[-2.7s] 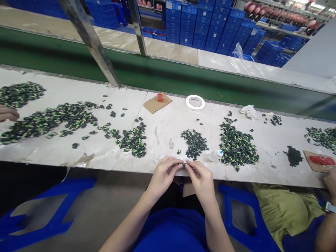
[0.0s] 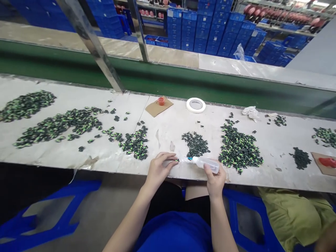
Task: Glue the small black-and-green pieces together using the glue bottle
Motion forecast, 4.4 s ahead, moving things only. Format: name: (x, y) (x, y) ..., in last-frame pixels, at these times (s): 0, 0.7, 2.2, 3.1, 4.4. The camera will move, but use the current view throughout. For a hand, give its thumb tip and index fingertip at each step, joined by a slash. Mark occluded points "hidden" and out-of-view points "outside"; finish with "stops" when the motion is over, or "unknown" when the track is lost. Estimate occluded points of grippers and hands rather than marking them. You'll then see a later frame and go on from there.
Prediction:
translucent glue bottle with blue tip: (206, 165) (194, 162) (212, 156) stops
small black-and-green piece: (177, 160) (177, 160) hidden (178, 161) (184, 161)
left hand: (176, 161)/(177, 156) (177, 160)/(176, 157) (186, 155)/(190, 157) (177, 161)/(177, 157) (180, 161)/(184, 160)
right hand: (204, 163)/(204, 163) (193, 159)/(195, 167) (210, 163)/(223, 164) (191, 160)/(190, 160) (188, 163)/(187, 161)

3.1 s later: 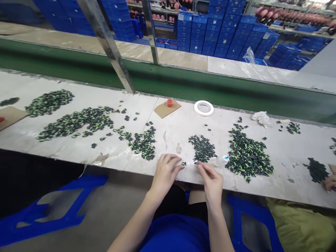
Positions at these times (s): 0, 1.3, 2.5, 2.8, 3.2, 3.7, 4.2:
small black-and-green piece: (184, 164) (190, 165) (195, 175) (211, 177) hidden hidden hidden
tiny black piece: (196, 162) (192, 165) (196, 175) (212, 178) hidden hidden hidden
left hand: (182, 164)/(183, 160) (186, 164)/(190, 164) (193, 176)/(195, 174) (201, 177)/(197, 168) (158, 149)/(158, 145) (153, 131)/(158, 131) (186, 165)/(191, 166)
right hand: (198, 165)/(196, 164) (194, 167)/(193, 165) (196, 177)/(198, 167) (216, 180)/(216, 176) (232, 162)/(239, 155) (215, 161)/(220, 155) (217, 170)/(220, 166)

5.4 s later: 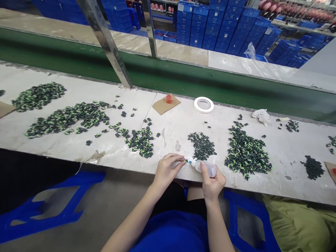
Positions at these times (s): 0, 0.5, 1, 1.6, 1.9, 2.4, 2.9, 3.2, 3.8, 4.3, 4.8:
translucent glue bottle with blue tip: (204, 167) (220, 167) (217, 159) stops
small black-and-green piece: (186, 160) (186, 161) (186, 161) (185, 161) (188, 163) (190, 168) (193, 170) (194, 173) (192, 173) (192, 175) (198, 175)
tiny black piece: hidden hidden hidden (197, 163) (194, 165) (192, 168) (194, 170) (195, 173) (193, 173) (193, 175) (200, 176)
left hand: (184, 161)/(185, 159) (185, 162)/(186, 158) (193, 157)/(198, 158) (185, 162)/(187, 159) (184, 163)/(188, 162) (188, 167)/(193, 168) (190, 171)/(195, 170) (192, 174)/(198, 173) (189, 174)/(191, 168) (190, 175)/(191, 168) (199, 178)/(196, 167)
right hand: (202, 163)/(202, 170) (217, 165)/(220, 165) (214, 166)/(234, 168) (202, 164)/(198, 162) (195, 169)/(191, 160) (194, 172)/(188, 168) (196, 174)/(196, 158) (197, 176)/(196, 159) (195, 178)/(190, 175) (195, 178)/(197, 167) (200, 180)/(204, 168)

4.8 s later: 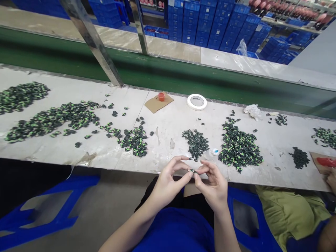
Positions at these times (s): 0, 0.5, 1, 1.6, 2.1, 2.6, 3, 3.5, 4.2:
translucent glue bottle with blue tip: (211, 154) (211, 154) (217, 159) (203, 164) (200, 163) (202, 164) (223, 156) (216, 157) (216, 157)
left hand: (193, 173)/(190, 163) (154, 132)/(153, 131) (183, 155)/(184, 156) (180, 161)/(181, 156) (181, 161)/(182, 156) (180, 161)/(181, 156) (182, 162)/(183, 158) (181, 161)/(184, 161) (178, 159)/(181, 157)
right hand: (194, 175)/(198, 163) (224, 157)/(236, 151) (209, 162)/(216, 159) (204, 162)/(202, 166) (202, 160)/(202, 170) (202, 160)/(203, 171) (215, 159)/(226, 159) (209, 166)/(224, 170) (190, 158)/(187, 160)

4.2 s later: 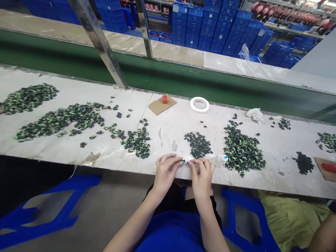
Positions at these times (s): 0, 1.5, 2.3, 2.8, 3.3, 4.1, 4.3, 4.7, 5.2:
translucent glue bottle with blue tip: (218, 160) (218, 160) (217, 161) (221, 166) (205, 167) (201, 166) (201, 167) (223, 158) (216, 156)
small black-and-green piece: (184, 161) (200, 175) hidden hidden hidden hidden hidden hidden hidden
tiny black piece: (190, 162) (201, 175) hidden hidden hidden hidden hidden hidden hidden
left hand: (179, 161)/(182, 159) (194, 177)/(195, 163) (153, 145)/(156, 149) (179, 155)/(179, 156) (180, 160)/(182, 158) (180, 161)/(181, 161) (180, 161)/(181, 161) (183, 158)/(184, 156) (191, 151)/(194, 152)
right hand: (192, 161)/(189, 163) (203, 177)/(208, 166) (212, 161)/(218, 157) (220, 165)/(220, 163) (203, 163)/(202, 166) (201, 162)/(201, 167) (201, 162)/(201, 169) (217, 161)/(228, 164) (210, 165)/(224, 166)

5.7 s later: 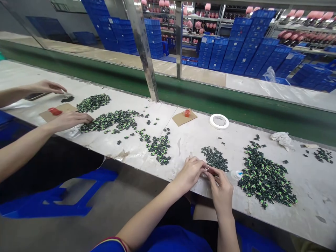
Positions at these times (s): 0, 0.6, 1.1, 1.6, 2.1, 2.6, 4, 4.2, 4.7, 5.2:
translucent glue bottle with blue tip: (233, 176) (233, 176) (233, 176) (233, 176) (233, 176) (233, 176) (220, 187) (219, 186) (219, 186) (241, 181)
small black-and-green piece: hidden (197, 175) (199, 175) (202, 178) (202, 182) hidden hidden hidden hidden hidden
tiny black piece: (207, 169) (206, 172) (201, 174) (203, 178) (203, 182) hidden hidden hidden hidden hidden
left hand: (202, 168)/(207, 170) (192, 175)/(195, 171) (195, 174)/(199, 175) (200, 178)/(202, 176) (201, 183)/(203, 181) (172, 160)/(174, 158) (196, 177)/(196, 174) (196, 177)/(197, 174) (196, 177)/(197, 175) (198, 177)/(199, 174)
right hand: (208, 172)/(206, 169) (209, 176)/(206, 176) (203, 176)/(200, 175) (205, 181)/(203, 181) (204, 185)/(207, 173) (259, 190)/(259, 187) (215, 182)/(216, 186) (215, 181)/(216, 189) (216, 181)/(217, 193) (232, 182)/(244, 185)

